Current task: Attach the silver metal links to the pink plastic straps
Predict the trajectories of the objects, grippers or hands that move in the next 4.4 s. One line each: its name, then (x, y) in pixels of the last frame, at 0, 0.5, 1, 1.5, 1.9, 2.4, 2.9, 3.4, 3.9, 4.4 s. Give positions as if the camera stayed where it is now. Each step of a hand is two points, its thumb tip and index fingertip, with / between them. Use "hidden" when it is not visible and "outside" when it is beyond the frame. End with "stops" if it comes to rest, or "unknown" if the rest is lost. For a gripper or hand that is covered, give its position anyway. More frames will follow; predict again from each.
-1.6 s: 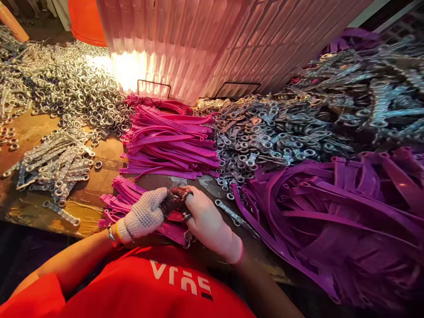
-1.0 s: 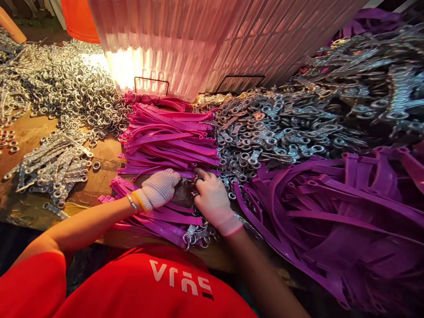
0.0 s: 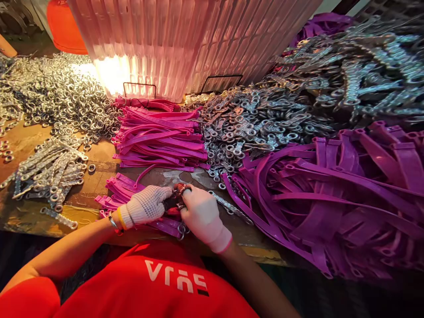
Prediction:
pink plastic strap: (140, 183) (141, 188) (157, 192) (168, 189) hidden hidden hidden hidden hidden hidden
silver metal link: (179, 194) (180, 198) (197, 198) (197, 198) hidden hidden hidden hidden hidden hidden
silver metal link: hidden hidden hidden (224, 173) (189, 201) (180, 202) (198, 196) (192, 194) (183, 198) (200, 160)
handful of silver metal rings: hidden hidden hidden (150, 204) (149, 208) hidden hidden hidden hidden (156, 193)
small silver metal ring: hidden hidden hidden (161, 195) (168, 188) (171, 194) (169, 195) (170, 187) (173, 193) hidden
left hand: (176, 206)/(176, 207) (175, 202)/(171, 210) (142, 186)/(143, 187) (167, 191)/(170, 192) (167, 188)/(160, 207) (173, 199)/(164, 209) (157, 189)/(161, 190) (164, 192)/(172, 191) (182, 193)/(175, 197) (174, 176)/(174, 177)
right hand: (188, 203)/(180, 197) (192, 206)/(187, 208) (206, 184)/(206, 182) (219, 171)/(209, 164) (184, 199)/(173, 188) (182, 202)/(177, 201) (200, 193)/(185, 182) (195, 194)/(181, 183) (186, 203)/(180, 200) (201, 161)/(196, 157)

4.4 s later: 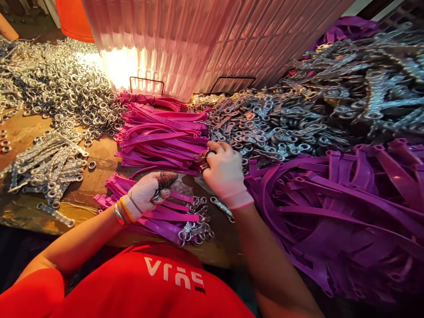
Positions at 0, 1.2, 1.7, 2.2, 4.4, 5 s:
pink plastic strap: (169, 164) (165, 247) (166, 245) (150, 189) (144, 189) hidden
silver metal link: (204, 163) (174, 200) (174, 206) (196, 205) hidden hidden
silver metal link: hidden hidden hidden hidden (192, 201) (185, 215)
handful of silver metal rings: (158, 196) hidden hidden hidden hidden (140, 220)
left hand: (178, 180)/(177, 181) (173, 205)/(166, 211) (167, 211)/(166, 218) unknown
right hand: (206, 164)/(201, 160) (184, 203)/(178, 203) (186, 211)/(180, 212) (204, 215)/(201, 217) (182, 192)/(179, 188) (171, 204)/(162, 190)

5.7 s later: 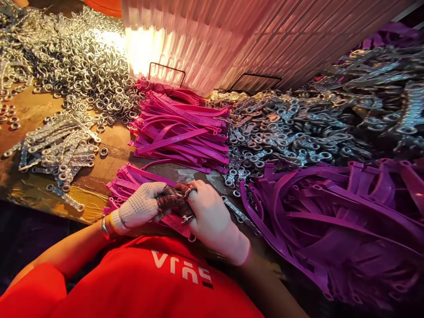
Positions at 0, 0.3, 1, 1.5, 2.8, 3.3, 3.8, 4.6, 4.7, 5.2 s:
pink plastic strap: hidden hidden (154, 146) (146, 178) (187, 188) (193, 189) (178, 184) (166, 184) (166, 184) hidden
silver metal link: (184, 203) (175, 204) (169, 162) (159, 209) (195, 205) (208, 217) (218, 202) (218, 208) hidden hidden
silver metal link: hidden hidden hidden hidden hidden hidden hidden (234, 196) (221, 207) (195, 211)
handful of silver metal rings: (159, 214) (152, 211) (132, 203) (117, 196) hidden hidden hidden (171, 219) (168, 217) hidden
left hand: (180, 197)/(171, 207) (175, 189)/(165, 200) (133, 156)/(134, 145) (138, 173)/(144, 165) (186, 207)/(184, 213) (199, 215)/(201, 222) (174, 196)/(173, 185) (198, 208)/(191, 198) (195, 202)/(187, 201) (196, 202)/(185, 208)
right hand: (179, 203)/(177, 193) (171, 205)/(179, 206) (169, 160)/(171, 157) (157, 199)/(156, 201) (199, 214)/(194, 212) (212, 221)/(208, 224) (228, 209)/(219, 203) (224, 189)/(214, 180) (213, 199)/(204, 184) (200, 211)/(188, 202)

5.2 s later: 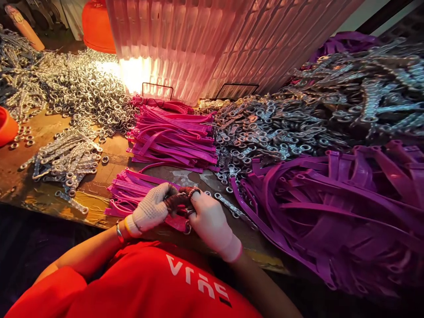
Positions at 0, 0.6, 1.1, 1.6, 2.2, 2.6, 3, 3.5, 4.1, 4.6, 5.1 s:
pink plastic strap: hidden (178, 153) (175, 163) (172, 188) (168, 192) (172, 198) (168, 188) (167, 183) (164, 179) (168, 178) hidden
silver metal link: (187, 205) (209, 171) (205, 201) (200, 223) (193, 222) (189, 231) (187, 215) (185, 210) (204, 195) (203, 191) hidden
silver metal link: hidden hidden hidden hidden hidden hidden hidden hidden hidden (231, 159) (209, 192)
left hand: (185, 195)/(178, 202) (182, 168)/(182, 177) (183, 197)/(208, 186) (193, 206)/(181, 216) (188, 204)/(178, 216) (190, 236)/(194, 239) (181, 199)/(170, 217) (176, 203)/(173, 211) (146, 194)/(156, 197) (167, 171)/(182, 190) (173, 195)/(172, 191)
right hand: (192, 206)/(182, 199) (213, 173)/(209, 171) (201, 204)/(192, 207) (206, 224)/(193, 216) (200, 223)/(190, 213) (198, 221)/(187, 210) (196, 218)/(186, 211) (194, 214)/(184, 201) (201, 220)/(200, 220) (233, 163)/(233, 160) (202, 181)/(196, 171)

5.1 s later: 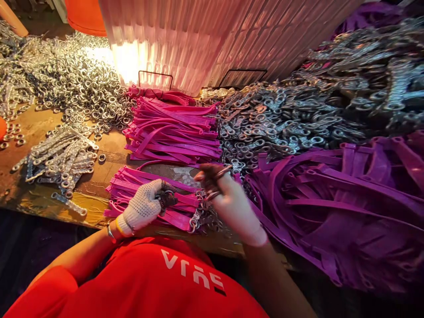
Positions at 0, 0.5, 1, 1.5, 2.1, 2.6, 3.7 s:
pink plastic strap: hidden hidden hidden (156, 160) (166, 191) (174, 227) (163, 187)
silver metal link: (213, 193) (182, 217) (173, 183) (176, 184) (187, 211) (185, 217) (194, 217)
handful of silver metal rings: (163, 202) hidden hidden hidden (149, 217) hidden hidden
left hand: (175, 196)/(174, 191) (170, 209)/(169, 214) (162, 179)/(161, 188) unknown
right hand: (206, 181)/(199, 170) (184, 212)/(172, 194) (174, 183)/(173, 181) (174, 180)/(176, 179) (189, 201)/(175, 195) (193, 214)/(188, 214) (199, 216)/(191, 212)

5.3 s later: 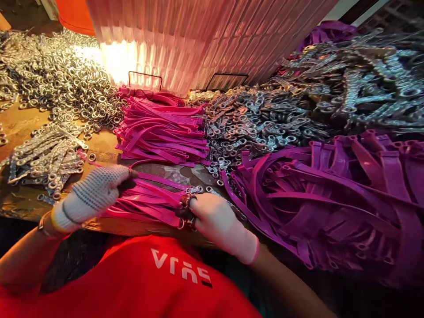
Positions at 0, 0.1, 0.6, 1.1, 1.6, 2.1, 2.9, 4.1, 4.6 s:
pink plastic strap: hidden hidden hidden hidden hidden hidden (164, 147) (148, 180) (149, 180)
silver metal link: hidden hidden (216, 162) (206, 192) (182, 208) (183, 201) (195, 188) (178, 206) (174, 208)
handful of silver metal rings: hidden hidden (152, 195) (154, 203) hidden hidden hidden hidden hidden
left hand: (132, 183)/(139, 177) (139, 172)/(142, 172) (170, 182)/(172, 176) (156, 163)/(182, 180) (169, 187)/(170, 163) (183, 196)/(181, 179) (175, 162)/(178, 161) (168, 211)/(170, 215) (167, 209)/(166, 217)
right hand: (189, 207)/(190, 209) (203, 188)/(201, 186) (214, 173)/(215, 170) (205, 188)/(189, 175) (173, 198)/(171, 185) (184, 202)/(177, 198) (195, 182)/(185, 173) (184, 210)/(174, 203) (181, 215)/(179, 215)

